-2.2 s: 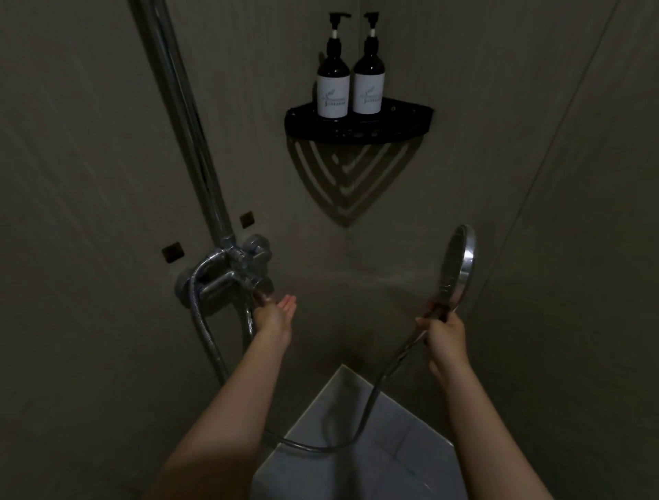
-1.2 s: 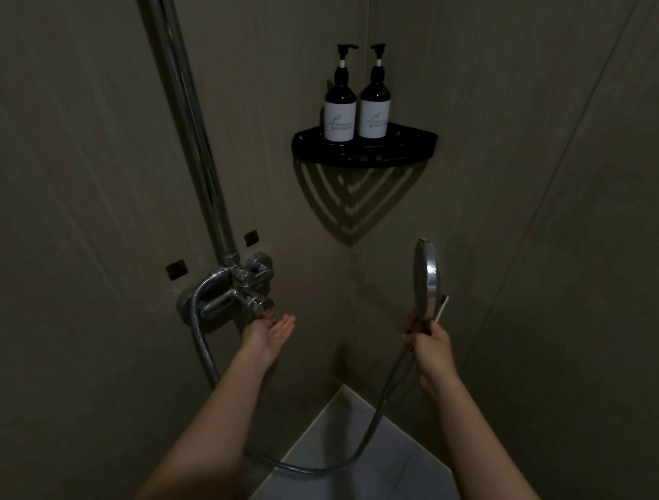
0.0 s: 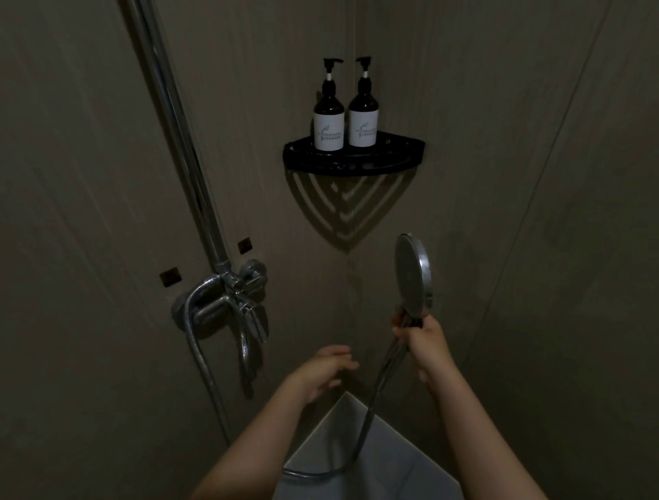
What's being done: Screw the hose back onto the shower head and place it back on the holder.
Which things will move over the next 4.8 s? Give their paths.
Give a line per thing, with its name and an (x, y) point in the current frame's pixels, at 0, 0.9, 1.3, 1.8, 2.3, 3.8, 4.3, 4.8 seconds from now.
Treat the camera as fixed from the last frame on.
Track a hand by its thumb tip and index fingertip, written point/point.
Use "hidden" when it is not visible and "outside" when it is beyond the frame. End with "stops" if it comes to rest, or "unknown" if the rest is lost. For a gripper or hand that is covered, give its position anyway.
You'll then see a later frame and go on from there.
chrome handheld shower head: (414, 283) (395, 232) (402, 160) outside outside outside outside outside
white toothbrush with dark bristles: (428, 295) (435, 273) (427, 209) (364, 27) outside hidden hidden hidden
flexible metal shower hose: (309, 475) (356, 469) (374, 465) (359, 246) (257, 94) (207, 59) (211, 67) (212, 75)
left hand: (354, 367)/(351, 352) (408, 331)/(411, 310) (403, 273)/(403, 255) (339, 82)/(357, 93) outside outside outside outside
right hand: (394, 330)/(393, 312) (400, 299)/(408, 300) (400, 235)/(401, 235) (318, 79)/(334, 74) outside outside outside outside

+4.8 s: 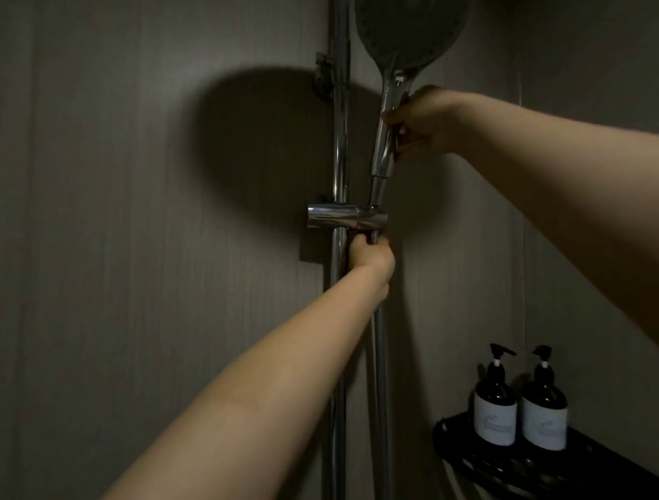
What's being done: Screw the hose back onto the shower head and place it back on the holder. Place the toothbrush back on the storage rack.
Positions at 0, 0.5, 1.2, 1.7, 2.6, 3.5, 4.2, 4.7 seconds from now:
chrome handheld shower head: (406, 46) (425, 42) (433, 41) (400, 47) (398, 88) (398, 84) (400, 92) (400, 92)
white toothbrush with dark bristles: hidden hidden hidden hidden (407, 149) (419, 157) (428, 254) (515, 407)
flexible metal shower hose: (380, 387) (377, 383) (375, 381) (375, 376) (378, 374) (381, 403) (418, 426) (418, 426)
left hand: (383, 236)/(379, 233) (376, 233)/(377, 235) (377, 231)/(378, 234) (380, 232)/(380, 240) (377, 239)/(377, 244) (382, 242)/(377, 246) (414, 294)/(428, 303) (537, 468)/(549, 456)
right hand: (383, 118)/(383, 127) (393, 122)/(395, 126) (397, 125)/(396, 131) (378, 134)/(382, 137) (375, 164)/(379, 170) (395, 173)/(386, 185) (411, 277)/(398, 265) (516, 429)/(513, 407)

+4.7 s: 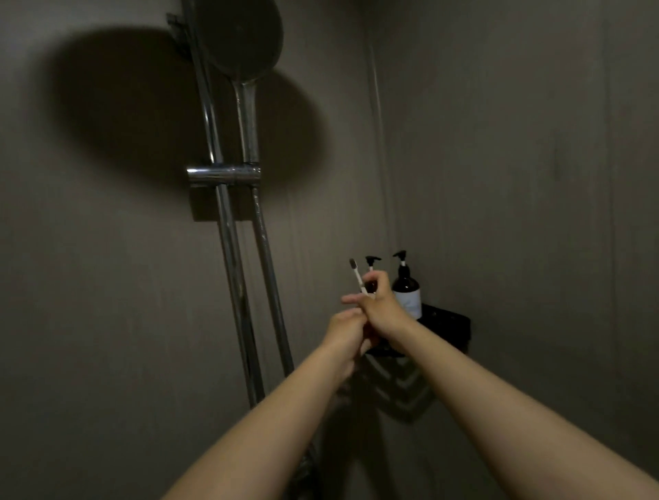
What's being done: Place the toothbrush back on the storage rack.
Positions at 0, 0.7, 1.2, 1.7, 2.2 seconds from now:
white toothbrush with dark bristles: (359, 281) (462, 308) (447, 313) (451, 321) (447, 322)
left hand: (370, 313)/(379, 306) (483, 341)/(485, 333) (474, 331)/(473, 324) (480, 331)/(481, 327) (475, 328)/(481, 326)
right hand: (361, 295)/(358, 282) (475, 326)/(477, 336) (470, 318)/(467, 326) (471, 321)/(477, 327) (465, 312)/(476, 324)

